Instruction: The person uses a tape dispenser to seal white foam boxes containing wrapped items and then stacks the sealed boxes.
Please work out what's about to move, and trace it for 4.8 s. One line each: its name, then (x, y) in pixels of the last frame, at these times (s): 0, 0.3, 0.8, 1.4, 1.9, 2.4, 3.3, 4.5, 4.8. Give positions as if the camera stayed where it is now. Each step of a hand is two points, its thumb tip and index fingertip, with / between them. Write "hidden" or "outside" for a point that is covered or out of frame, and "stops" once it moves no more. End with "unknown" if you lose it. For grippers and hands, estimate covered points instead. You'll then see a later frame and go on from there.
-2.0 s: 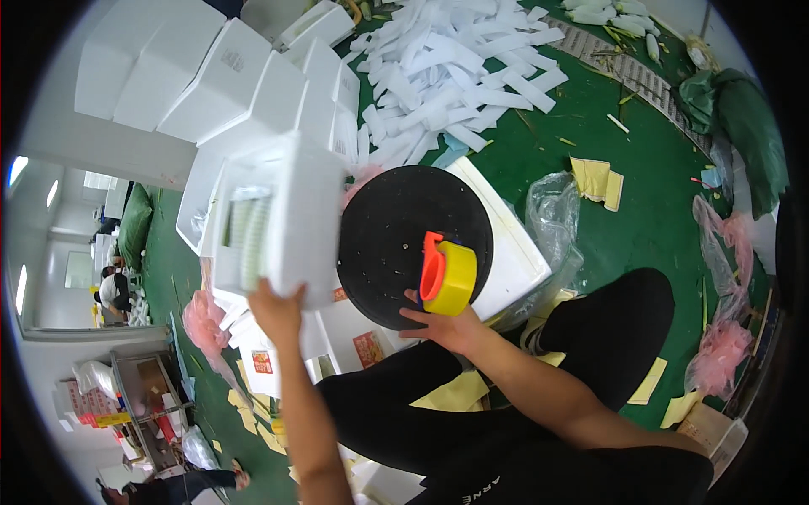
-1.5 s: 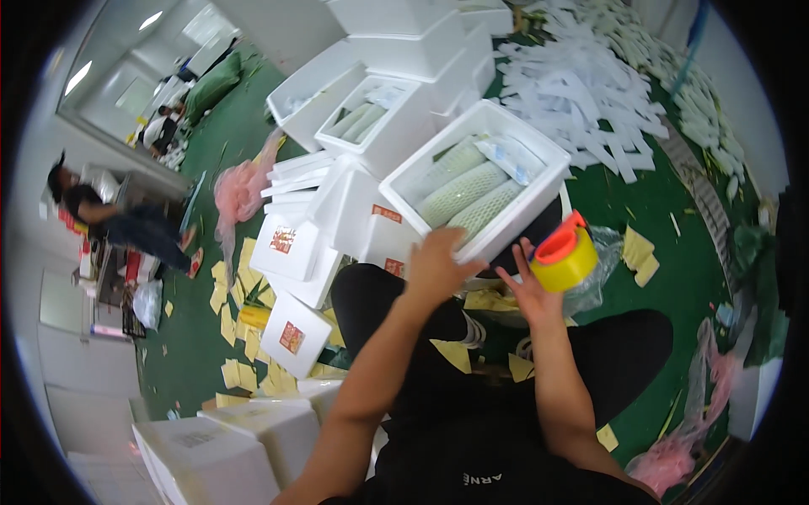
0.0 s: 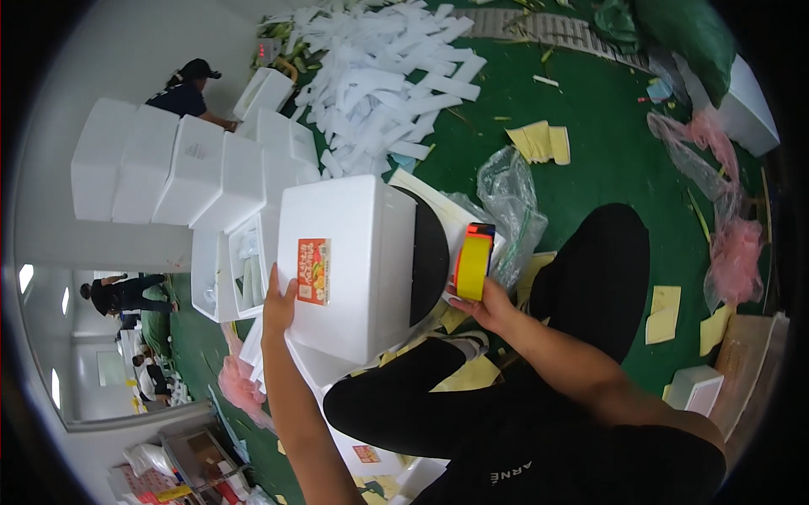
tape dispenser with yellow tape: (474, 263) (460, 269) (457, 266) (379, 187) (434, 318) (463, 343) (486, 348) (406, 366) (442, 277)
white foam box: (379, 268) (385, 262) (382, 256) (388, 271) (378, 256) (406, 258) (368, 263) (385, 277) (359, 290)
white foam lid with red label: (325, 268) (321, 270) (321, 268) (326, 265) (318, 277) (321, 280) (292, 246) (324, 247) (309, 242)
left hand: (294, 283)/(274, 267) (297, 297)/(276, 280) (331, 275)/(313, 244) (351, 287)/(340, 240) (355, 267)/(337, 227) (371, 264)/(372, 231) (279, 262)/(265, 266) (345, 269)/(354, 242) (345, 270)/(350, 245)
right hand: (472, 275)/(457, 275) (461, 281)/(446, 282) (461, 278)/(469, 268) (390, 181)/(392, 158) (452, 318)/(441, 275) (480, 356)/(470, 314) (502, 362)/(499, 320) (421, 359)/(391, 341) (586, 231)/(467, 227)

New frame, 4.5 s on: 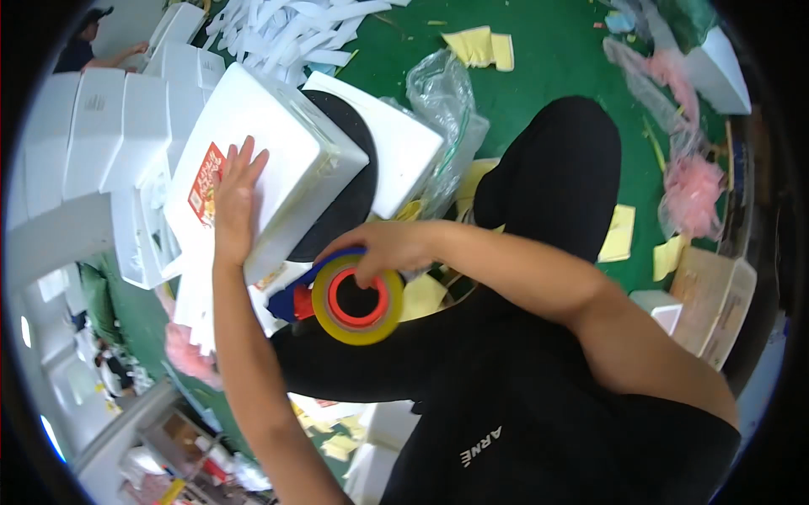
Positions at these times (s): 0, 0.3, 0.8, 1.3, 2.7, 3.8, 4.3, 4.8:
tape dispenser with yellow tape: (344, 297) (377, 165) (414, 238) (430, 263) (377, 86) (286, 114) (283, 96) (324, 149)
white foam box: (303, 189) (275, 211) (278, 206) hidden (310, 196) (237, 160) (218, 210) (253, 193)
white foam lid with red label: (234, 170) (219, 173) (213, 176) hidden (234, 174) (215, 212) (257, 273) (271, 278)
left hand: (253, 186)/(263, 153) (256, 190)/(259, 159) (263, 182)/(256, 154) (264, 189)/(247, 158) (266, 146)/(243, 127) (172, 247)/(174, 237) (214, 324)/(214, 269) (172, 249)/(165, 174)
right hand: (360, 286)/(322, 268) (577, 108)/(411, 93) (640, 176)/(474, 135) (611, 406)/(515, 267) (364, 107)/(371, 93) (309, 123)/(300, 107) (301, 108)/(294, 88) (349, 144)/(341, 108)

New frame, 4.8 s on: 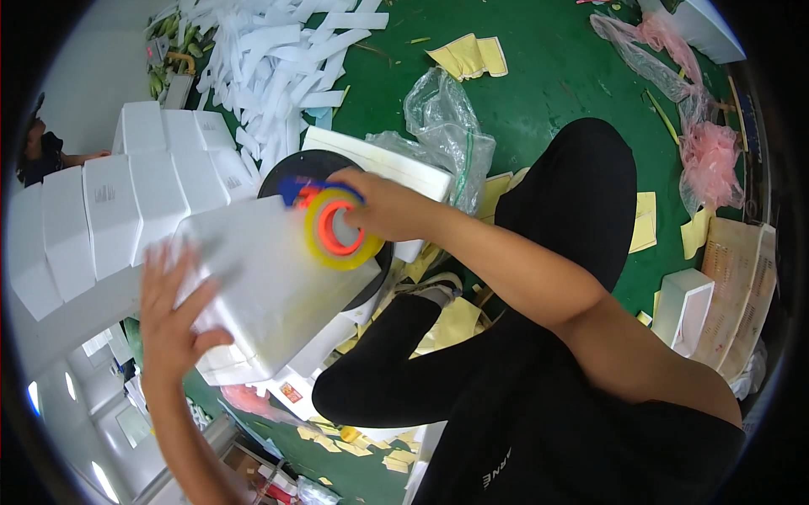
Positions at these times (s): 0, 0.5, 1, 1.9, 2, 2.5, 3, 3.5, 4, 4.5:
tape dispenser with yellow tape: (334, 221) (441, 292) (418, 366) (357, 233) (315, 214) (359, 147) (450, 249) (457, 361) (356, 318) (351, 139)
white foam box: (278, 284) (221, 286) (231, 275) (320, 341) (288, 328) (295, 263) (306, 260) (263, 263) (260, 250) (254, 254)
white foam lid with red label: (310, 353) (305, 260) (265, 231) hidden hidden hidden hidden hidden hidden (300, 288)
left hand: (220, 344)/(196, 285) (168, 232)/(163, 227) (197, 264)/(173, 234) (267, 393)/(257, 363) (235, 385)/(234, 346) (249, 289)/(219, 260) (282, 249)/(260, 200) (229, 264)/(203, 241) (247, 253)/(216, 236) (207, 315)/(221, 296)
right hand: (355, 213)/(340, 176) (467, 290)/(433, 250) (428, 357)/(388, 337) (368, 239)/(347, 223) (336, 216)/(313, 201) (364, 152)/(362, 119) (465, 248)/(427, 211) (479, 351)/(444, 320) (360, 324)/(336, 319) (364, 146)/(349, 158)

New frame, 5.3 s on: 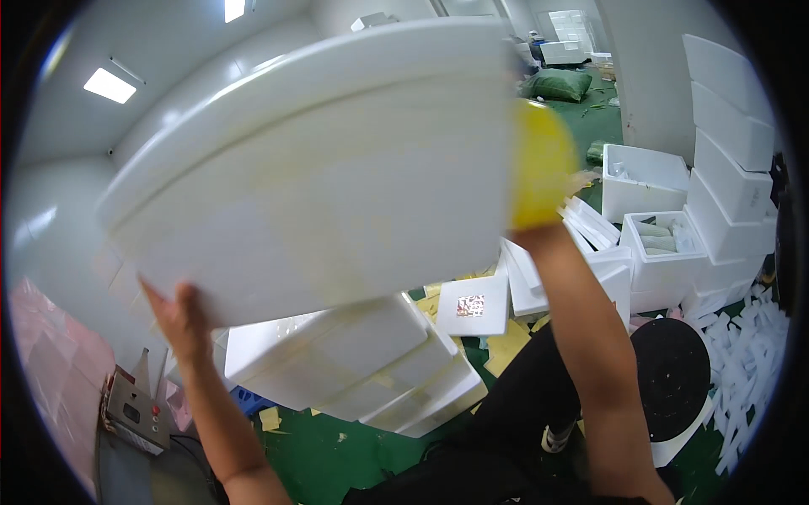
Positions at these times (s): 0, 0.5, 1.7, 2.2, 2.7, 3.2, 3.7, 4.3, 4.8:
tape dispenser with yellow tape: (541, 162) (419, 198) (663, 462) (658, 466) (635, 482) (663, 455) (664, 467) (666, 488) (670, 465)
white foam box: (335, 202) (282, 268) hidden hidden hidden hidden hidden hidden hidden
white foam lid with red label: (291, 95) (234, 198) hidden hidden hidden hidden hidden hidden hidden
white foam box: (662, 256) (662, 256) (662, 256) (662, 256) (668, 258) (679, 290) (689, 360) (676, 377) (676, 377)
white foam lid with red label: (612, 288) (612, 288) (612, 288) (612, 288) (612, 288) (612, 288) (612, 288) (599, 300) (677, 323)
left hand: (182, 277)/(150, 252) (229, 356)/(206, 347) (563, 501)/(567, 496) (666, 302)/(666, 291) (643, 266)/(644, 242) (643, 308)/(648, 276) (644, 391)/(651, 373) (580, 289)/(570, 263) (642, 315)/(644, 293)
right hand: (486, 168)/(469, 150) (398, 220)/(386, 205) (659, 461)/(666, 438) (663, 462)/(663, 442) (640, 480)/(644, 457) (666, 452)/(668, 437) (663, 469)/(667, 453) (665, 487)/(671, 472) (668, 467)/(675, 452)

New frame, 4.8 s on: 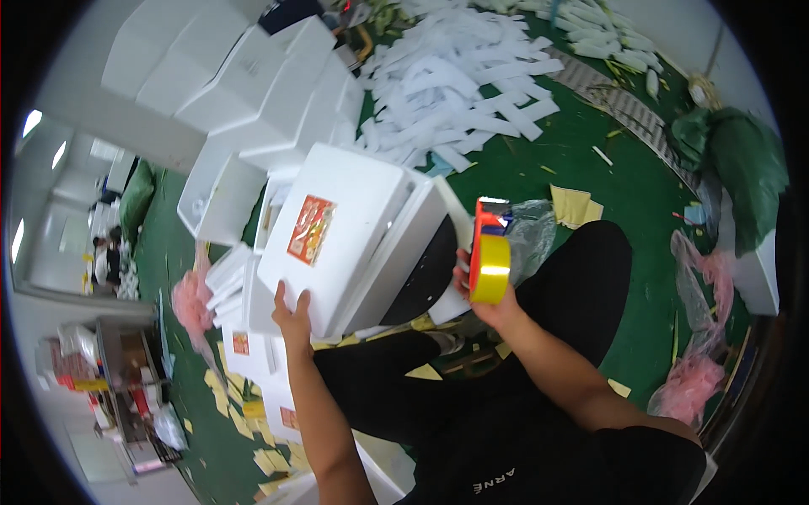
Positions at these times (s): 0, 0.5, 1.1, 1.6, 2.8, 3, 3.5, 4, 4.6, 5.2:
tape dispenser with yellow tape: (490, 254) (503, 251) (495, 248) (475, 232) (450, 342) (483, 333) (471, 368) (373, 343) (428, 152) (453, 187)
white foam box: (398, 259) (408, 252) (408, 245) (398, 243) (406, 249) (398, 245) (426, 235) (426, 233) (416, 229) (340, 226)
white foam lid with red label: (326, 236) (340, 230) (344, 224) (336, 224) (351, 240) (335, 239) (365, 213) (375, 213) (360, 231) (414, 245)
left hand: (299, 297)/(281, 284) (331, 291)/(305, 285) (371, 231)/(368, 192) (356, 231)/(349, 195) (377, 220)/(388, 192) (328, 189)/(322, 177) (392, 233)/(389, 199) (397, 223)/(390, 191) (313, 254)/(324, 249) (316, 310)/(316, 280)
right hand: (493, 257)/(475, 247) (502, 256)/(486, 245) (496, 259)/(485, 252) (480, 242)/(488, 231) (471, 360)/(461, 319) (498, 350)/(500, 306) (490, 383)/(488, 336) (385, 340)/(370, 315) (434, 168)/(421, 164) (446, 190)/(428, 180)

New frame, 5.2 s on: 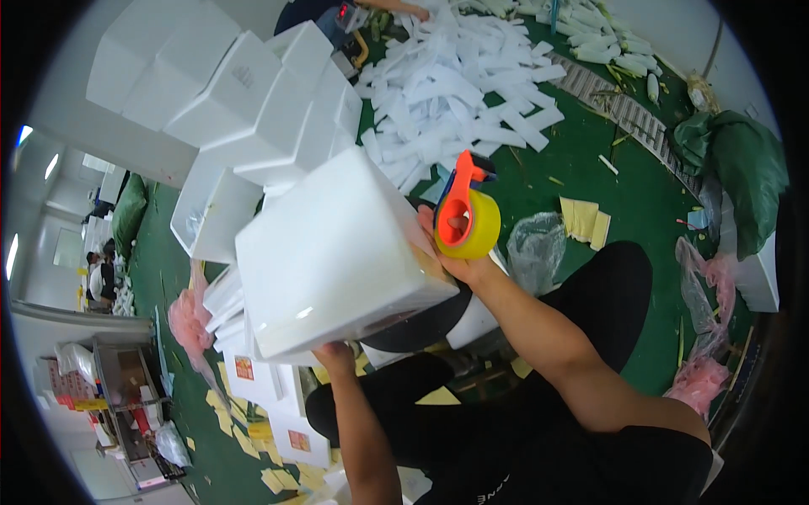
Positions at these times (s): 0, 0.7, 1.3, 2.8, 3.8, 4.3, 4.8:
tape dispenser with yellow tape: (465, 211) (437, 249) (521, 325) (502, 396) (477, 269) (437, 258) (494, 152)
white foam box: (341, 252) (394, 267) (348, 250) (331, 280) (275, 327) (251, 297) (305, 209)
white foam lid with red label: (423, 271) (399, 324) hidden (406, 242) (376, 339) (344, 320) (385, 252)
left hand: (323, 348)/(318, 311) (350, 253)/(364, 194) (247, 216)/(228, 193) (326, 245)/(310, 198) (240, 344)/(206, 301) (214, 309)/(205, 287) (254, 314)/(258, 285)
right hand: (459, 214)/(438, 203) (460, 249)/(452, 218) (536, 330)/(531, 311) (519, 407)/(516, 365) (474, 272)/(460, 273) (431, 270)/(418, 265) (450, 161)/(432, 153)

